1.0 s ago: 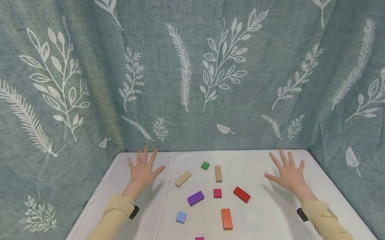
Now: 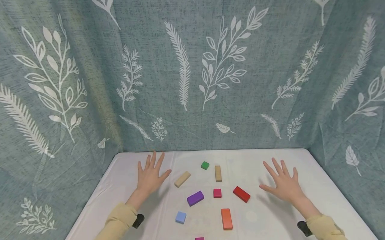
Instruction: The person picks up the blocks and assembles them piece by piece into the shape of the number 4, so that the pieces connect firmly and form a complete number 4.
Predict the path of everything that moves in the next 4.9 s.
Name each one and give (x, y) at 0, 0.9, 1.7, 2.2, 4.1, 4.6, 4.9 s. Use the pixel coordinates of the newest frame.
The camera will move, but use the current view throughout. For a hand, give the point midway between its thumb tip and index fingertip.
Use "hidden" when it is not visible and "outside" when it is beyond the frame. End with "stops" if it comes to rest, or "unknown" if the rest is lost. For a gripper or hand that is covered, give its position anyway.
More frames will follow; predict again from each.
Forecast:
left hand: (160, 160) (168, 166) (179, 173) (185, 178) (209, 208) (211, 210) (213, 210)
right hand: (252, 172) (238, 187) (223, 206) (218, 212) unknown

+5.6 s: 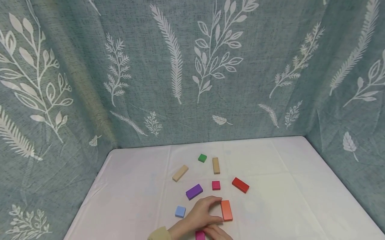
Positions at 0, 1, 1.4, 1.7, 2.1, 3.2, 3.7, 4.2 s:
orange rectangular block: (227, 210) (226, 210) (226, 211) (225, 212) (223, 210) (216, 199) (216, 196) (217, 195)
magenta rectangular block: (200, 236) (200, 236) (200, 237) (201, 238) (202, 239) (215, 233) (222, 231) (222, 232)
left hand: (215, 206) (217, 208) (217, 209) (216, 209) (214, 207) (207, 196) (207, 193) (208, 192)
right hand: (193, 233) (194, 234) (193, 234) (193, 235) (194, 236) (208, 227) (214, 225) (215, 225)

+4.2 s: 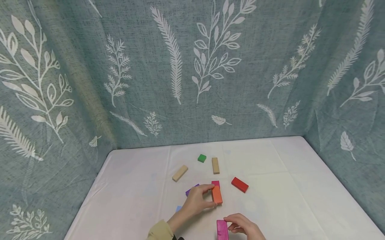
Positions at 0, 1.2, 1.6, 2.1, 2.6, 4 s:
magenta rectangular block: (223, 231) (225, 229) (224, 230) (223, 231) (224, 231) (228, 221)
right hand: (215, 224) (217, 223) (217, 224) (217, 225) (217, 224) (220, 215)

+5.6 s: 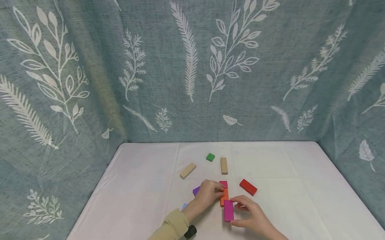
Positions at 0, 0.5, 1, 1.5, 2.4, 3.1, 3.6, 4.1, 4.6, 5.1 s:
right hand: (220, 206) (218, 210) (217, 212) (217, 212) (217, 213) (217, 213) (221, 207) (235, 194) (247, 186) (251, 181)

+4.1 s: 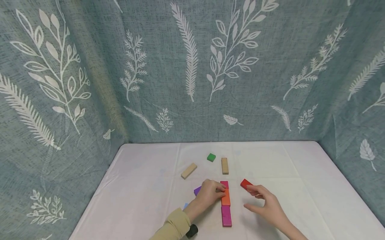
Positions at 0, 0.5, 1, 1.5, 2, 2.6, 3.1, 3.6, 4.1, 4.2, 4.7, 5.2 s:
red rectangular block: (247, 185) (247, 185) (247, 185) (247, 185) (247, 185) (249, 187) (249, 187) (249, 187) (249, 187) (249, 187) (251, 182) (250, 176)
right hand: (236, 193) (248, 185) (252, 180) (246, 186) (245, 188) (245, 188) (245, 189) (245, 189) (245, 188) (245, 188) (247, 184) (246, 178)

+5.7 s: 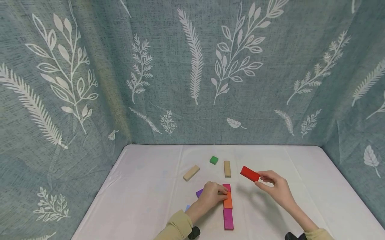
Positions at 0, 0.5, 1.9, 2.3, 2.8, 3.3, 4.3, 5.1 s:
red rectangular block: (250, 174) (247, 174) (243, 175) (242, 176) (241, 179) (240, 183) (239, 189) (238, 189)
right hand: (246, 176) (244, 176) (240, 176) (239, 177) (238, 179) (237, 182) (234, 187) (233, 187)

